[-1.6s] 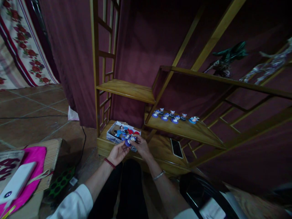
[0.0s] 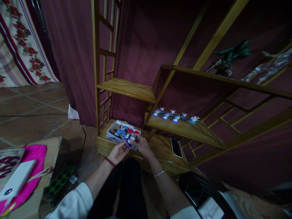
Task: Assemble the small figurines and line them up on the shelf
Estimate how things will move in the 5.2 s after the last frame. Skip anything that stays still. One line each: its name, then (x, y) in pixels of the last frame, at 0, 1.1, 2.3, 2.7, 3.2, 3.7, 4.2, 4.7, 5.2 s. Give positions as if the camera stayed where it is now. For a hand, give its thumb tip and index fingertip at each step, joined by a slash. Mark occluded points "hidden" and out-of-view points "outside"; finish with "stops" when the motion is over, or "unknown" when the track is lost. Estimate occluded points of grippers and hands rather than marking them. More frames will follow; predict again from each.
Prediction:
small white and purple figurine on a round purple base: (130, 141) (130, 143) (130, 142) (131, 142) (133, 141) (134, 142) (135, 142) (138, 145) (147, 145)
left hand: (126, 141)/(127, 142) (126, 142)/(129, 144) (127, 144)/(128, 144) (129, 144)/(129, 141) (131, 146)/(131, 142) (131, 145)/(132, 140) (133, 145)/(134, 140) (135, 148)/(137, 144) (144, 148)/(144, 143)
right hand: (131, 141)/(131, 137) (132, 144)/(130, 140) (130, 143)/(130, 139) (131, 143)/(131, 139) (133, 143)/(132, 139) (135, 142)/(134, 137) (137, 144)/(135, 139) (140, 147)/(138, 141) (147, 147)/(145, 141)

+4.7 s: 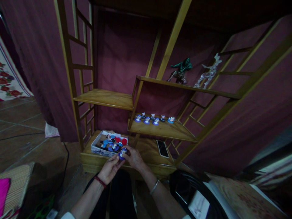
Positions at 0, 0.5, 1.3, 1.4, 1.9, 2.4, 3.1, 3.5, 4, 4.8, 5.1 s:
small white and purple figurine on a round purple base: (122, 154) (130, 152) (140, 148) (142, 147) (149, 143) (161, 140) (170, 133) (173, 129) (171, 126) (168, 123) (167, 123)
left hand: (120, 158)/(121, 153) (127, 156)/(128, 151) (138, 152)/(138, 148) (140, 150)/(140, 146) (147, 147)/(147, 142) (159, 143)/(159, 140) (169, 137)/(169, 133) (168, 136)/(173, 130) (167, 134)/(173, 129) (167, 133)/(170, 129) (167, 133)/(171, 129)
right hand: (124, 155)/(121, 150) (131, 154)/(129, 148) (143, 151)/(141, 146) (144, 150)/(143, 147) (150, 149)/(149, 145) (161, 145)/(160, 140) (170, 137)/(169, 135) (171, 133)/(172, 130) (170, 129)/(171, 126) (167, 126)/(170, 124) (167, 126)/(170, 124)

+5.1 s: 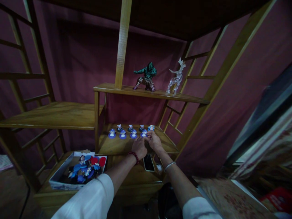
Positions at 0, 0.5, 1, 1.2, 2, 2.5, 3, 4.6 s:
left hand: (143, 147)/(148, 141) (144, 147)/(147, 142) (145, 147)/(146, 142) (144, 146)/(147, 142) (145, 146)/(146, 141) (144, 146)/(146, 140) (144, 146)/(145, 139) (140, 160)/(145, 159)
right hand: (144, 137)/(147, 134) (144, 138)/(147, 134) (145, 137)/(147, 134) (145, 137)/(147, 134) (144, 137)/(146, 133) (144, 138)/(146, 133) (144, 138)/(146, 133) (144, 151)/(142, 150)

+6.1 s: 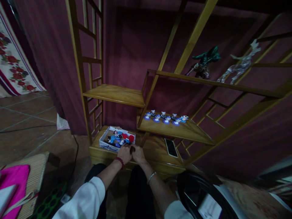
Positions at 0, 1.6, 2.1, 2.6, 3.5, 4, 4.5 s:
left hand: (130, 151)/(133, 150) (118, 146)/(117, 144) (117, 146)/(117, 144) unknown
right hand: (133, 148)/(128, 147) (123, 147)/(122, 148) (124, 148)/(120, 145) (123, 148)/(119, 142) (121, 152)/(120, 147) (119, 150)/(118, 144) (116, 148)/(118, 141)

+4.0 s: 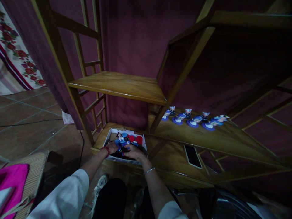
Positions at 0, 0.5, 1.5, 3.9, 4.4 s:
left hand: (119, 147)/(120, 147) (120, 142)/(119, 144) (117, 138)/(115, 138) (121, 153)/(118, 152) (121, 150)/(119, 152)
right hand: (124, 155)/(124, 147) (121, 154)/(123, 144) (121, 150)/(120, 140) (131, 151)/(128, 147) (131, 151)/(128, 145)

